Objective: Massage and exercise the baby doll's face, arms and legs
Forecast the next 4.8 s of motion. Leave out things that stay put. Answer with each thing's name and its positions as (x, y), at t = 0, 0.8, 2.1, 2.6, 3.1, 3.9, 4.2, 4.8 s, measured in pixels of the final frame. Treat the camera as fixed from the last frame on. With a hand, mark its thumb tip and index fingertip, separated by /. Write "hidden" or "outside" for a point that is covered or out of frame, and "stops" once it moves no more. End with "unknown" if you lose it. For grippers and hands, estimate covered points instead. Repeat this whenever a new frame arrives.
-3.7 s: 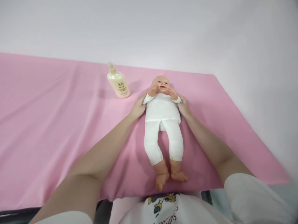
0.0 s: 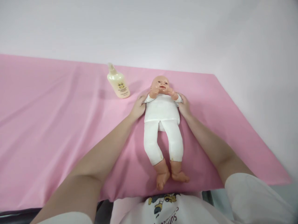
left hand: (147, 102)/(150, 93) (148, 100)/(143, 90) (146, 103)/(150, 94) (147, 100)/(137, 88) (142, 95)/(126, 84) (144, 97)/(134, 86) (148, 102)/(149, 91) (143, 98)/(134, 87)
right hand: (175, 100)/(174, 94) (177, 98)/(179, 94) (176, 101)/(173, 96) (178, 96)/(188, 87) (188, 95)/(192, 86) (176, 97)/(177, 89) (174, 99)/(173, 93) unknown

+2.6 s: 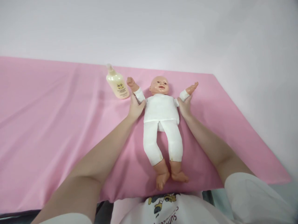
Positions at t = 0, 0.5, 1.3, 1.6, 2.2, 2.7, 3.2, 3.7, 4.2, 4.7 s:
left hand: (146, 100)/(136, 88) (141, 95)/(125, 85) (143, 98)/(134, 87) (147, 103)/(148, 92) (142, 98)/(134, 88) (144, 99)/(134, 89) (147, 104)/(148, 93) (147, 103)/(143, 94) (146, 101)/(137, 90) (147, 100)/(137, 89)
right hand: (177, 97)/(187, 87) (187, 95)/(191, 86) (176, 97)/(176, 90) (173, 100)/(172, 93) unknown

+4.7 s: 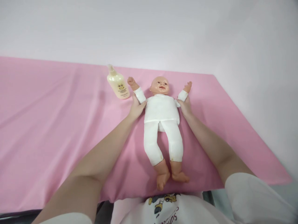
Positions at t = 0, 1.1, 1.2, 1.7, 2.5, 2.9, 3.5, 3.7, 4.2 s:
left hand: (147, 100)/(137, 90) (149, 102)/(148, 92) (149, 102)/(147, 92) (145, 100)/(139, 92) (147, 105)/(149, 94) (148, 102)/(146, 93) (144, 98)/(141, 94) (145, 99)/(141, 93) (146, 104)/(150, 95)
right hand: (176, 99)/(179, 94) (175, 100)/(175, 97) (175, 101)/(176, 97) (179, 98)/(179, 94) (174, 101)/(172, 96) (175, 101)/(175, 97) (178, 98)/(179, 96) (178, 98)/(178, 96) (175, 103)/(172, 97)

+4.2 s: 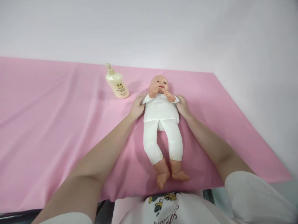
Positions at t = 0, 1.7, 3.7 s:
left hand: (146, 103)/(149, 94) (145, 99)/(140, 89) (144, 99)/(139, 91)

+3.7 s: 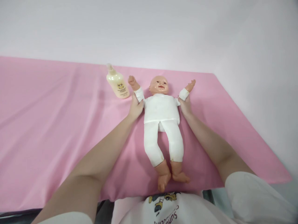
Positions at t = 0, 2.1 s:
left hand: (144, 99)/(139, 91) (146, 102)/(148, 93)
right hand: (176, 96)/(179, 89) (174, 100)/(173, 94)

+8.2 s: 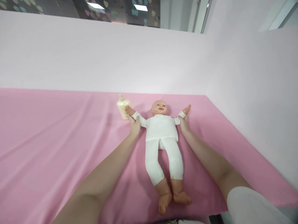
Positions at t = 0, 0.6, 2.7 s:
left hand: (138, 115)/(133, 109) (149, 119)/(149, 112) unknown
right hand: (178, 116)/(183, 110) (175, 120)/(173, 113) (173, 119)/(174, 111)

